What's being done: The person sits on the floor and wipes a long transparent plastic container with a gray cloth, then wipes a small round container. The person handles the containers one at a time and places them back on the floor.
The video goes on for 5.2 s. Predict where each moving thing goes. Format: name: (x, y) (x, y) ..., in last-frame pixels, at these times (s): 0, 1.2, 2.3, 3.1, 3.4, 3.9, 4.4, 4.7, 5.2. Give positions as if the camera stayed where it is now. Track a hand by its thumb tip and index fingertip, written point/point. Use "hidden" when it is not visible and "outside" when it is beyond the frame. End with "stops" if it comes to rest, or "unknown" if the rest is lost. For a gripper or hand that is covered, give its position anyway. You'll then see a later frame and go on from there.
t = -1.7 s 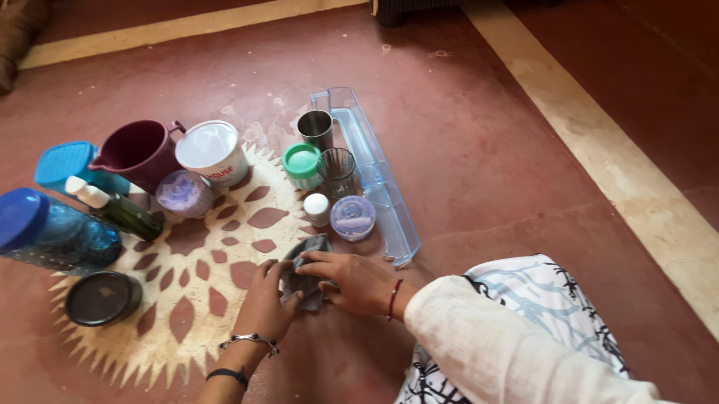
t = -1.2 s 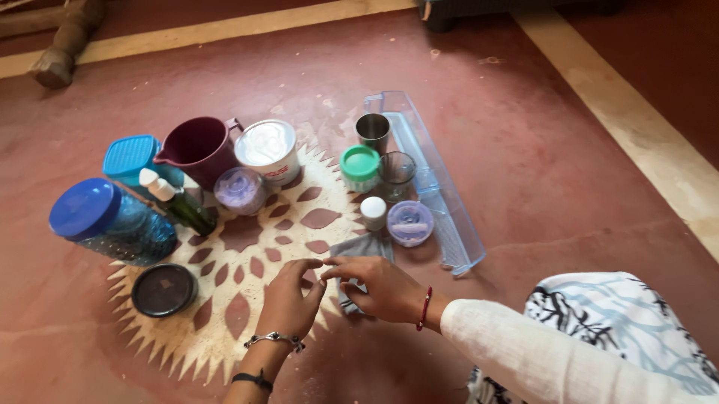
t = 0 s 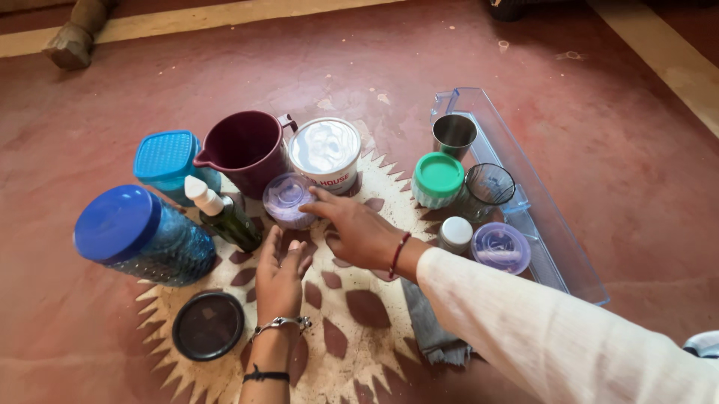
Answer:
gray cloth: (433, 323) (433, 323) (433, 323) (433, 307) (423, 321) (353, 342) (340, 346) (352, 332) (371, 372)
small round container with purple lid: (290, 201) (308, 232) (357, 355) (351, 356) (351, 356) (337, 349) (336, 347) (335, 346) (340, 337)
left hand: (295, 241)/(278, 226) (284, 257)/(278, 240) (317, 336)/(310, 341) (414, 363)/(420, 341) (421, 356)/(426, 354) (317, 354)/(314, 327) (323, 353)/(325, 334) (321, 349)/(319, 334) (319, 347)/(321, 320)
right hand: (331, 237)/(302, 205) (342, 262)/(326, 224) (411, 349)/(390, 340) (445, 349)/(431, 326) (435, 354)/(420, 333) (396, 394)/(355, 350) (338, 381)/(329, 358) (333, 360)/(319, 318) (395, 403)/(346, 380)

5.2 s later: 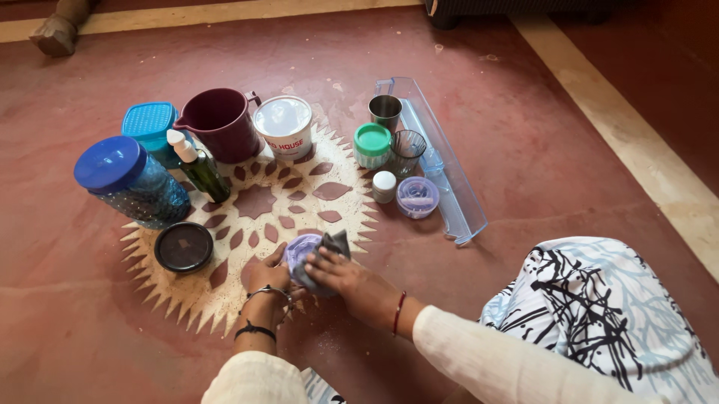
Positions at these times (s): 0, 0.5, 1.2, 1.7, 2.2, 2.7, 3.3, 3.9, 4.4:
gray cloth: (325, 261) (310, 259) (307, 255) (314, 265) (326, 271) (320, 268) (322, 275) stops
left hand: (287, 261)/(290, 244) (266, 241)/(293, 248) (278, 248)/(288, 258) (288, 261)/(290, 253) (287, 258)/(293, 249) (289, 259)/(293, 248) (288, 262)/(293, 249) (286, 259)/(291, 250) (283, 257)/(290, 255)
right hand: (342, 285)/(306, 265) (304, 289)/(282, 261) (297, 268)/(292, 236) (317, 272)/(303, 243) (328, 298)/(309, 267) (312, 273)/(301, 248) (316, 290)/(298, 267) (319, 272)/(310, 246) (324, 291)/(300, 274)

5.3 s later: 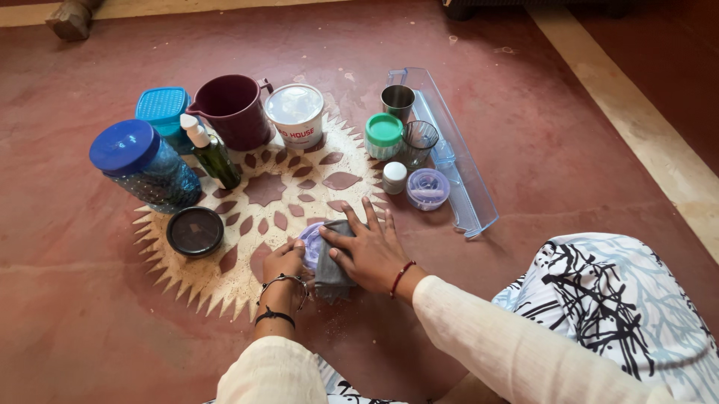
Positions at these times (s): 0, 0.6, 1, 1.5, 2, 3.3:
gray cloth: (334, 259) (330, 276) (319, 267) (331, 253) (351, 281) (315, 257)
left hand: (301, 241)/(304, 241) (278, 229)/(300, 249) (279, 230)/(301, 248) (298, 239)/(303, 241) (298, 240)/(302, 242) (287, 238)/(298, 251)
right hand: (332, 255)/(321, 231) (335, 289)/(306, 264) (313, 264)/(298, 239) (333, 251)/(321, 223) (359, 269)/(339, 250) (308, 268)/(304, 231)

